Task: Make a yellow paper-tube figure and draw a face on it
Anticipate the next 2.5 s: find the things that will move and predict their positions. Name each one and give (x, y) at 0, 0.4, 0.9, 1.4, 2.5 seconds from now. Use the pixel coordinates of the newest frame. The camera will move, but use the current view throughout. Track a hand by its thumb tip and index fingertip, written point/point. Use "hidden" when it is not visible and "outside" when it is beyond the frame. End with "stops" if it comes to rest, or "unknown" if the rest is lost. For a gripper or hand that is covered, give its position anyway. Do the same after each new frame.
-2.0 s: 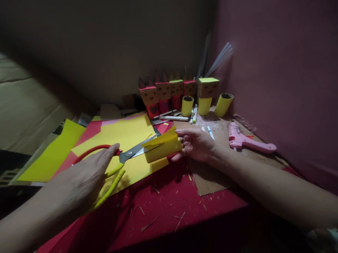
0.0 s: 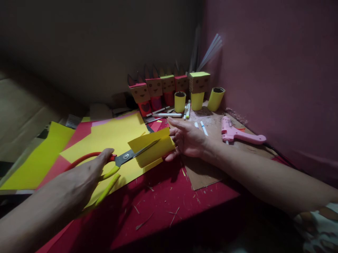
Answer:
red and yellow handled scissors: (117, 162) (121, 161) (121, 161) (123, 162) (104, 149)
yellow paper-covered tube: (156, 153) (156, 154) (155, 155) (154, 157) (156, 143)
small yellow paper rectangle: (149, 141) (148, 141) (147, 140) (145, 143) (183, 182)
left hand: (90, 181)/(109, 151) (96, 175)/(113, 150) (97, 182)/(111, 152) (101, 185)/(119, 156) (101, 153)/(99, 145)
right hand: (165, 117)/(162, 137) (166, 118)/(155, 137) (167, 116)/(152, 137) (166, 116)/(151, 140) (165, 130)/(160, 130)

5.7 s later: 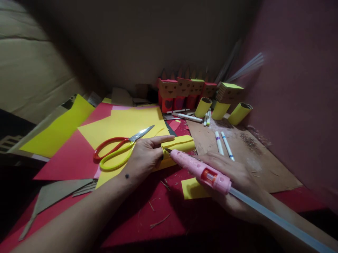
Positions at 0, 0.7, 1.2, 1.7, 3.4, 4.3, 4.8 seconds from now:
pink hot glue gun: (201, 171) (199, 170) (202, 168) (202, 168) (216, 160) (224, 157) (228, 156)
right hand: (201, 180)/(189, 162) (199, 175)/(184, 162) (202, 172)/(188, 165) (201, 173)/(200, 179) (211, 166)/(195, 158) (215, 166)/(201, 147) (219, 164)/(205, 147)

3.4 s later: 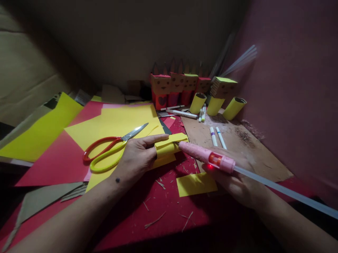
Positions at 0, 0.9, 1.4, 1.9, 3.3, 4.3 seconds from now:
pink hot glue gun: (208, 157) (216, 154) (220, 152) (239, 143) (249, 144) (249, 144)
right hand: (205, 163)/(189, 155) (209, 162)/(195, 143) (214, 160)/(199, 143) (238, 147)/(229, 137) (180, 142)/(183, 143) (171, 154)/(173, 146)

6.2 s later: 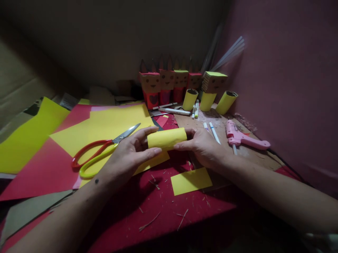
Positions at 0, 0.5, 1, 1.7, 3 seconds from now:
yellow paper-covered tube: (167, 138) (160, 140) (162, 139) (170, 137) (161, 137)
left hand: (165, 149)/(160, 129) (163, 149)/(156, 127) (164, 150)/(155, 127) (168, 149)/(157, 124) (161, 141)/(157, 126)
right hand: (171, 151)/(168, 138) (176, 152)/(165, 141) (169, 147)/(167, 137) (169, 143)/(170, 132) (176, 148)/(168, 137)

